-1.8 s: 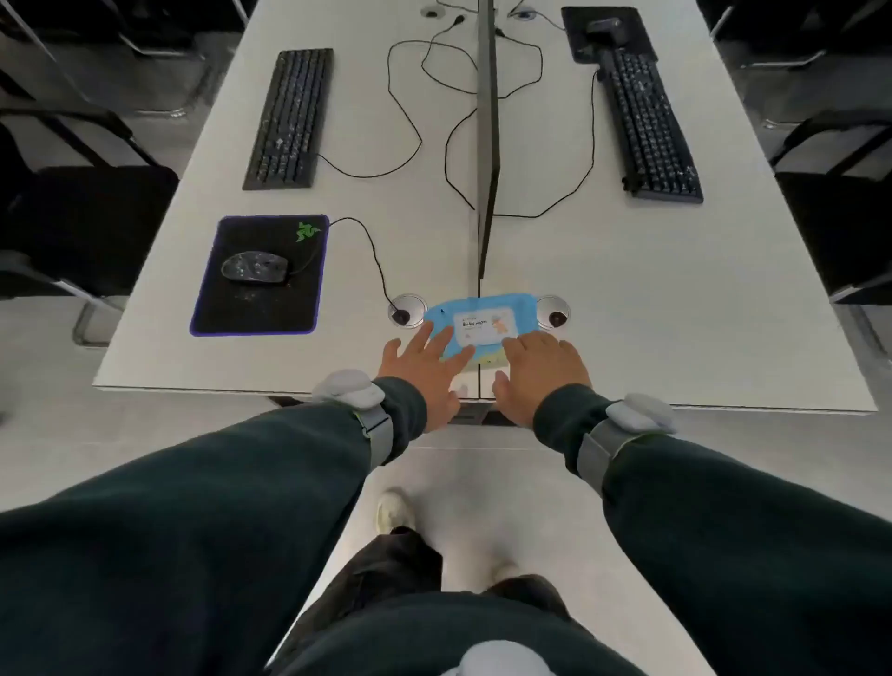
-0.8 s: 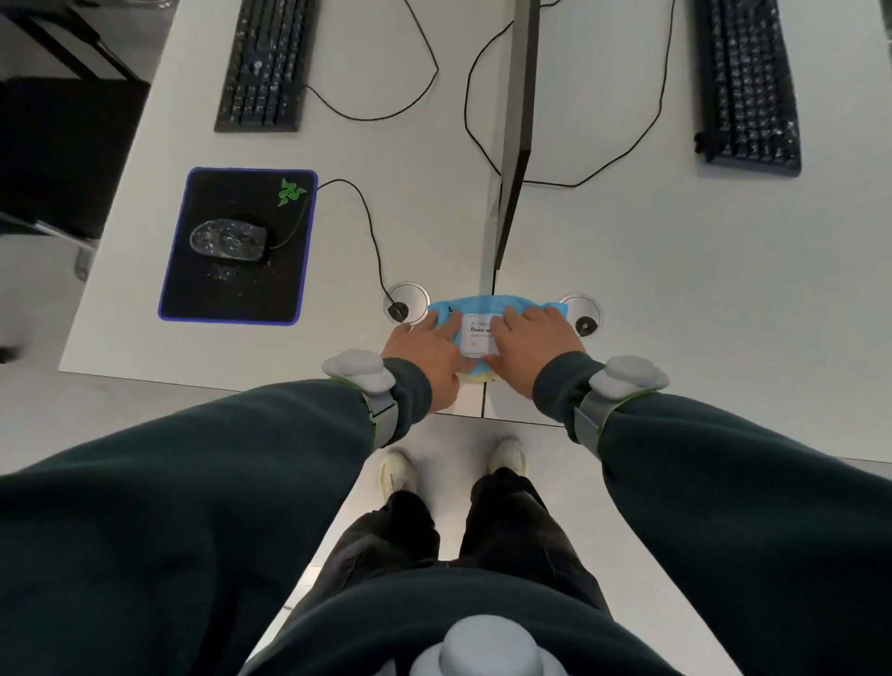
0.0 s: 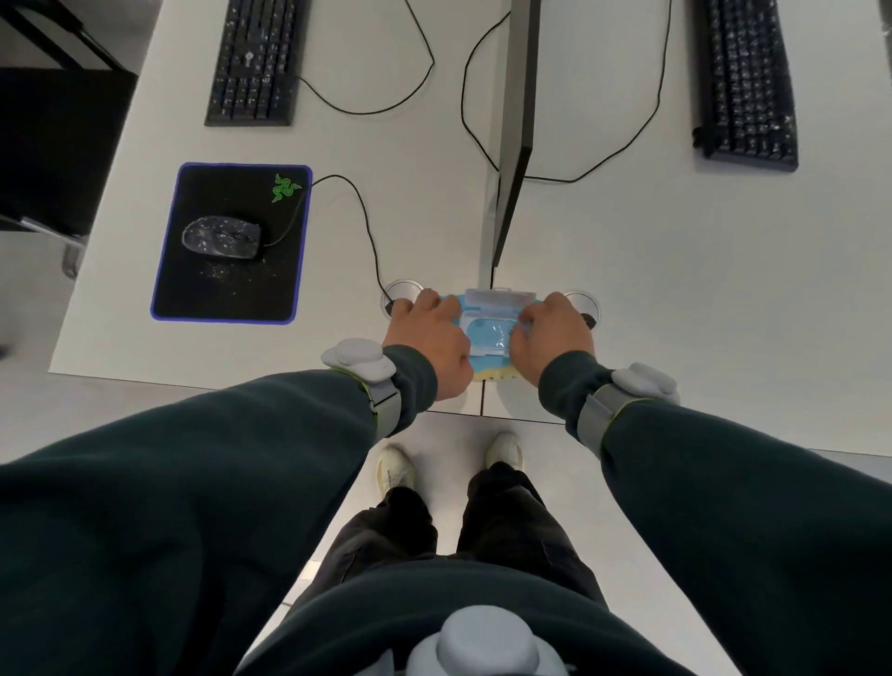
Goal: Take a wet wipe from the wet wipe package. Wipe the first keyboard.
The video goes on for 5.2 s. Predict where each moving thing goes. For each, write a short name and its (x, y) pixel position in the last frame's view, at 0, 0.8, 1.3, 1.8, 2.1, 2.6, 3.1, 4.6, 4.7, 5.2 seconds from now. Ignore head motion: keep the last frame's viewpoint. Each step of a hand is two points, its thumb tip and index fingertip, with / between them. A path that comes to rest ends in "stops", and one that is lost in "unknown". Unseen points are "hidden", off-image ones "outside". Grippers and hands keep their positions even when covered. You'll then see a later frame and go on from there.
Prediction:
white wet wipe: hidden hidden hidden hidden (480, 325) (498, 310) (525, 249) (538, 326) (553, 320) (693, 394)
blue wet wipe package: (489, 334) (497, 334) (489, 327) (488, 330) (488, 330) (492, 337) (498, 332) (499, 336) (509, 325) (509, 325)
left hand: (466, 353)/(460, 349) (476, 315)/(477, 321) (458, 319)/(459, 324) (463, 320)/(463, 325) (476, 329)/(473, 318) (479, 347)/(475, 323) (481, 354)/(482, 332) (480, 340)/(490, 326) (524, 320)/(527, 294) (689, 376)/(679, 371)
right hand: (517, 320)/(525, 321) (518, 328)/(510, 340) (494, 324)/(494, 325) (484, 326)/(491, 333) (496, 331)/(503, 330) (526, 296)/(532, 303) (583, 256)/(595, 255) (578, 310)/(586, 313) (592, 312)/(600, 317) (718, 393)/(711, 385)

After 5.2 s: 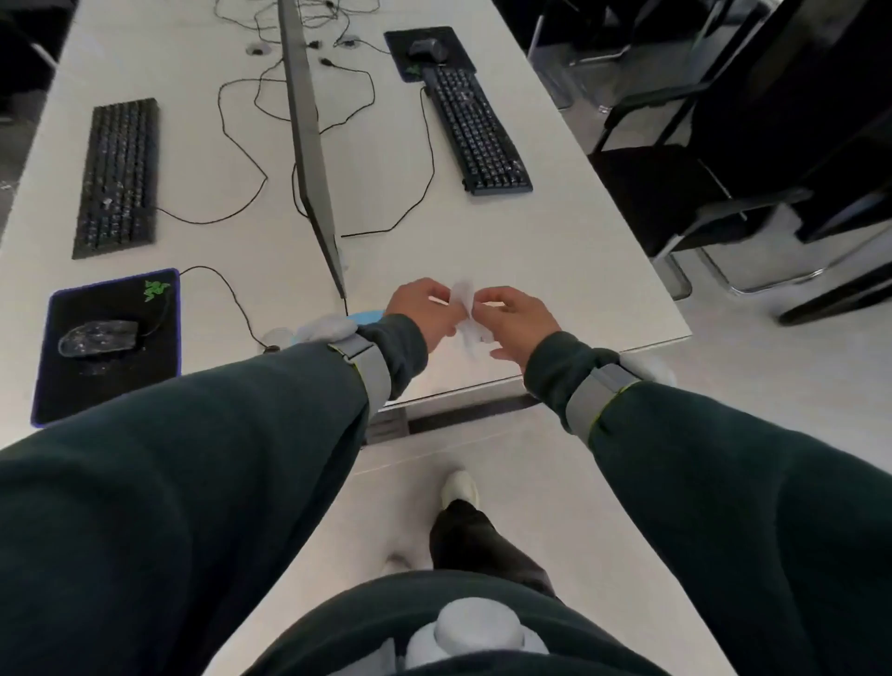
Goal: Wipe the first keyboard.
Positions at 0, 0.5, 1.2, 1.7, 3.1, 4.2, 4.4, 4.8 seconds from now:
white wet wipe: (467, 315) (603, 355) (804, 314) (783, 208) (610, 118) (524, 124) (521, 126) (515, 121)
left hand: (461, 305)/(457, 306) (593, 341)/(590, 344) (811, 290)/(788, 301) (773, 186)/(770, 195) (600, 122)/(610, 121) (544, 135)/(547, 129) (544, 147)/(536, 155) (542, 158)/(525, 171)
right hand: (474, 305)/(473, 305) (609, 346)/(609, 343) (807, 310)/(806, 311) (788, 196)/(780, 200) (610, 109)/(608, 112) (527, 119)/(521, 128) (524, 121)/(520, 128) (519, 116)/(513, 123)

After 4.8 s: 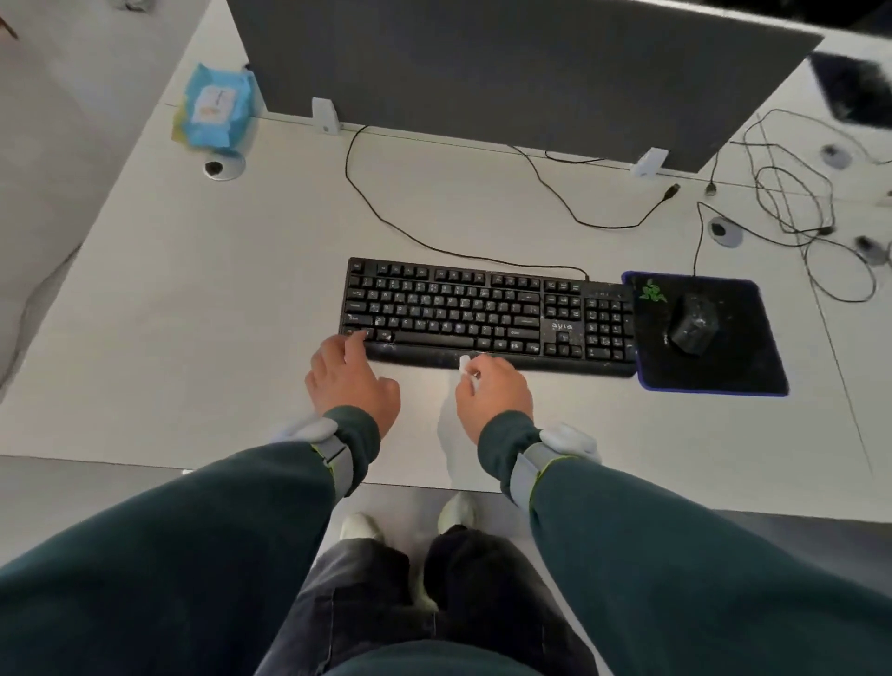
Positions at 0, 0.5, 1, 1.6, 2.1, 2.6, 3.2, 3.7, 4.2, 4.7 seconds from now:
white wet wipe: (467, 367) (389, 355) (383, 351) (402, 358) (399, 358) (394, 362) (384, 366) (400, 368) (428, 372) (446, 369)
left hand: (380, 381)/(357, 337) (355, 373)/(330, 322) (355, 371)/(337, 327) (355, 371)/(348, 345) stops
right hand: (472, 373)/(472, 370) (393, 366)/(394, 365) (393, 367)/(396, 364) (409, 368)/(412, 358) (402, 366)/(406, 359) (400, 376)/(399, 356) (390, 381)/(394, 359) (412, 387)/(403, 357) (434, 396)/(433, 385) (450, 393)/(448, 381)

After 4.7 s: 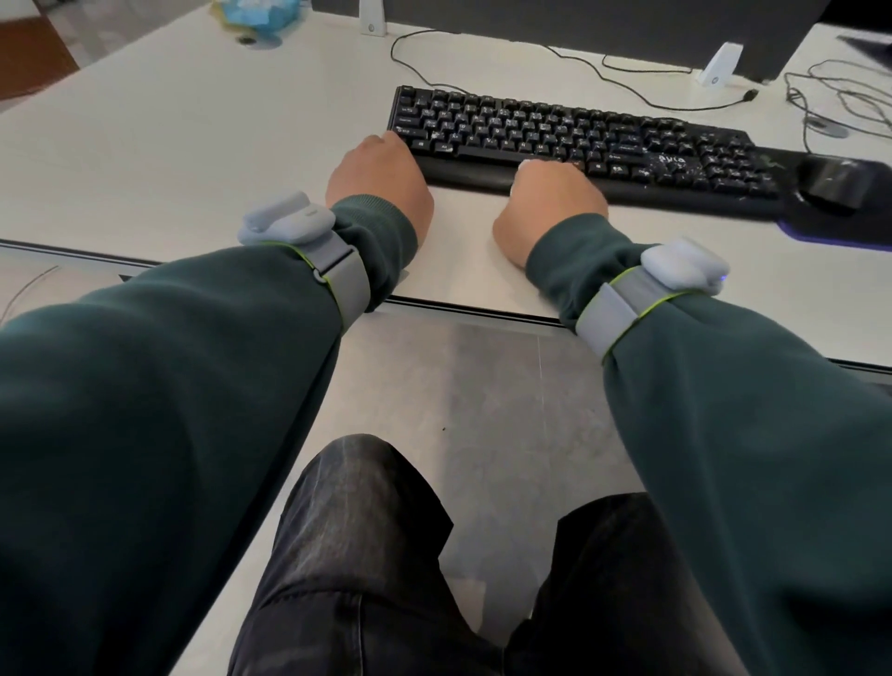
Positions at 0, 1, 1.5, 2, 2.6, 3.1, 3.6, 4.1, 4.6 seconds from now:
white wet wipe: (521, 167) (421, 164) (439, 168) (409, 160) (567, 177) (575, 182) (576, 181) (577, 189) (622, 203)
left hand: (390, 174)/(388, 155) (387, 159)/(388, 160) (382, 163)/(394, 159) (381, 163)/(391, 164) (383, 160)/(396, 138) (519, 187)/(535, 147) (548, 188)/(545, 133) (540, 191)/(533, 152) (516, 193)/(510, 160)
right hand: (526, 206)/(520, 202) (429, 189)/(429, 188) (465, 185)/(448, 169) (430, 155)/(425, 159) (584, 183)/(573, 202) (584, 186)/(576, 195) (580, 187)/(576, 191) (586, 194)/(582, 200) (630, 222)/(627, 218)

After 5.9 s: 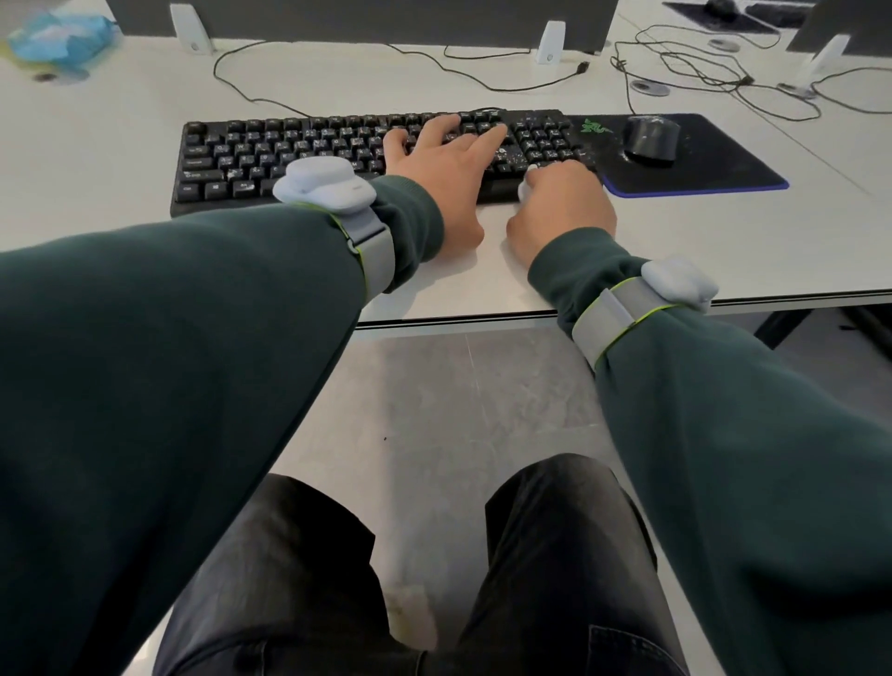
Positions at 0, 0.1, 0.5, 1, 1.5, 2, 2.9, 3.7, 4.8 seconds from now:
white wet wipe: (525, 187) (513, 185) (536, 193) (566, 203) (573, 203) (550, 208) (572, 200) (506, 176) (497, 163)
left hand: (466, 212)/(494, 124) (469, 214)/(495, 124) (451, 207)/(494, 140) (450, 217)/(491, 163) (454, 221)/(491, 173) (449, 226)/(489, 174) (450, 224)/(486, 172) (455, 223)/(478, 160) (453, 216)/(463, 165)
right hand: (527, 204)/(530, 193) (519, 207)/(517, 196) (554, 204)/(567, 193) (572, 223)/(582, 209) (572, 233)/(576, 221) (556, 220)/(560, 223) (574, 214)/(582, 197) (533, 201)/(511, 183) (505, 189)/(501, 182)

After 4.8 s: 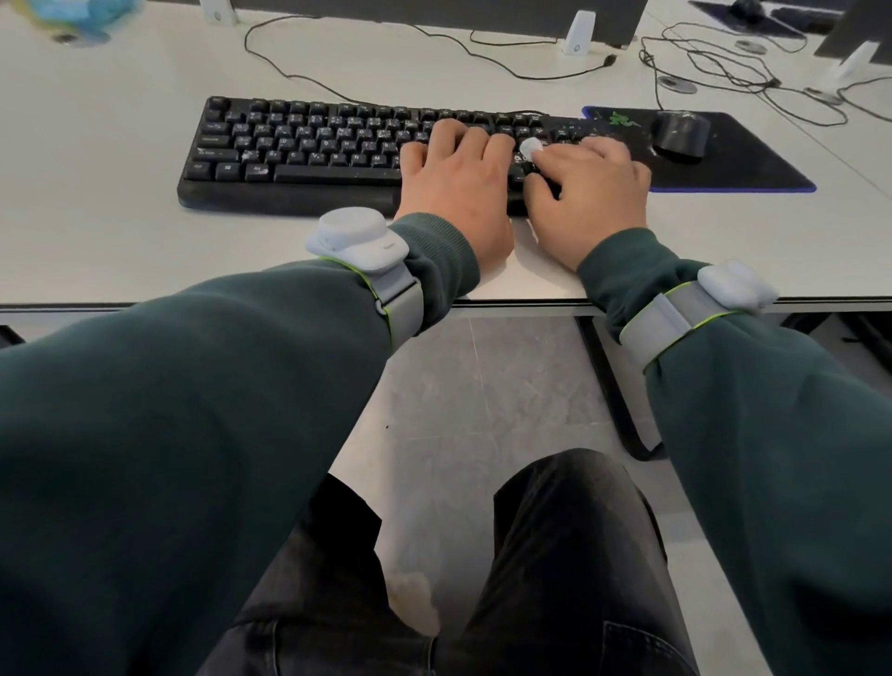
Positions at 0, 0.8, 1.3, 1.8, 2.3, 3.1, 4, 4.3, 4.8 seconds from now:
white wet wipe: (531, 149) (511, 144) (496, 141) (494, 129) (536, 110) (540, 111) (524, 120) (534, 118) (599, 123)
left hand: (484, 200)/(496, 148) (480, 202)/(475, 160) (479, 203)/(473, 157) (481, 202)/(474, 150) (484, 203)/(475, 156) (486, 205)/(475, 163) (486, 203)/(473, 166) (487, 201)/(477, 163) (489, 202)/(480, 162)
right hand: (538, 175)/(532, 169) (533, 147)/(512, 148) (514, 141)/(495, 155) (508, 112)/(492, 126) (550, 89)/(534, 100) (554, 91)/(550, 94) (545, 113)/(535, 140) (551, 120)/(541, 131) (619, 132)/(611, 143)

